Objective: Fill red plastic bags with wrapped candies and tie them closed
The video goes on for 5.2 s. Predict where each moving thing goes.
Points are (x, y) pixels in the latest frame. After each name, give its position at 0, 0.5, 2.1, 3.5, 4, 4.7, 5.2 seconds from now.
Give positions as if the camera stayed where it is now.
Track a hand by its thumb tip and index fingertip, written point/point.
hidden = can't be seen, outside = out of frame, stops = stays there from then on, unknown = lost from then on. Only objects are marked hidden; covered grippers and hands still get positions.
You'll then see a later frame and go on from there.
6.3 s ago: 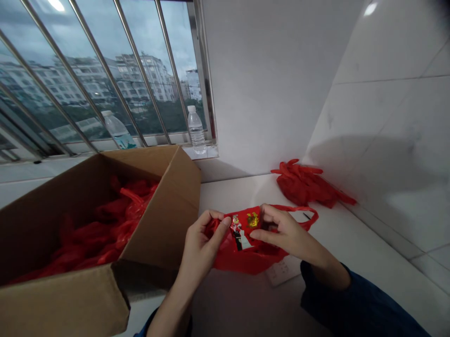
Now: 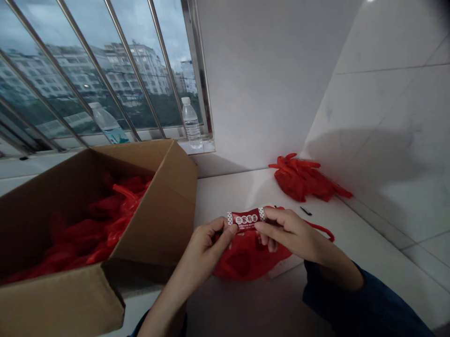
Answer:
red plastic bag: (247, 256) (248, 256) (249, 249) (254, 242) (254, 240) (257, 258) (255, 263)
dark red candy with checkered ends: (246, 220) (246, 222) (262, 237) hidden hidden hidden hidden
shiny red candy with white label: hidden hidden hidden hidden hidden (251, 226) (260, 249)
left hand: (238, 227)/(233, 245) (240, 229)/(229, 245) (225, 219)/(228, 216) (234, 230)/(239, 230) (234, 229)/(238, 233) (241, 231)/(237, 248) (248, 237)/(241, 253)
right hand: (256, 226)/(258, 234) (256, 226)/(262, 238) (271, 228)/(277, 238) unknown

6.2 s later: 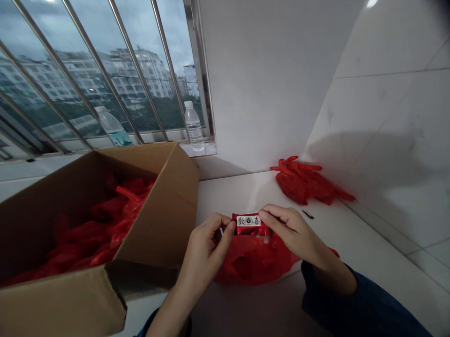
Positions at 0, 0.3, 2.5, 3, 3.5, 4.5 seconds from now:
red plastic bag: (255, 258) (254, 259) (269, 249) stops
left hand: (233, 225)/(233, 236) (234, 225)/(233, 237) (248, 253)/(250, 261) (252, 255)/(253, 265) (244, 244)/(243, 253) (242, 233)/(241, 242)

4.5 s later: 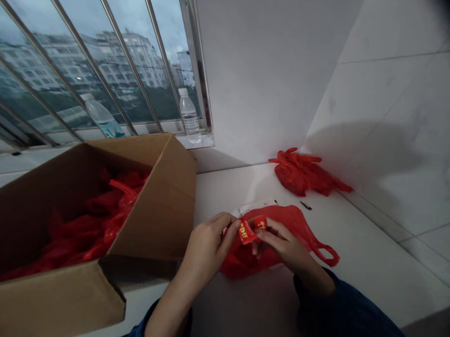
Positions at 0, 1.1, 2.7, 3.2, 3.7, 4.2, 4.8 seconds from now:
red plastic bag: (271, 241) (273, 240) (261, 241) (263, 242) (271, 224) (269, 229) (257, 230)
left hand: (240, 225)/(239, 234) (241, 223)/(242, 228) (235, 228)/(238, 230) (209, 250)/(214, 243) (225, 172)/(225, 163) (263, 201)/(246, 175) (241, 200)/(242, 190)

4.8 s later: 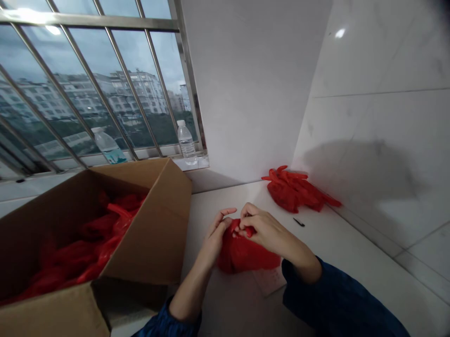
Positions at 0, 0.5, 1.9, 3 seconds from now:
red plastic bag: (247, 250) (245, 250) (252, 257) (255, 258)
left hand: (232, 220)/(234, 210) (235, 220)/(236, 217) (248, 253)/(242, 232) (247, 255)/(241, 236)
right hand: (243, 231)/(242, 236) (246, 223)/(245, 224) (251, 275)/(248, 229) (265, 248)/(259, 244)

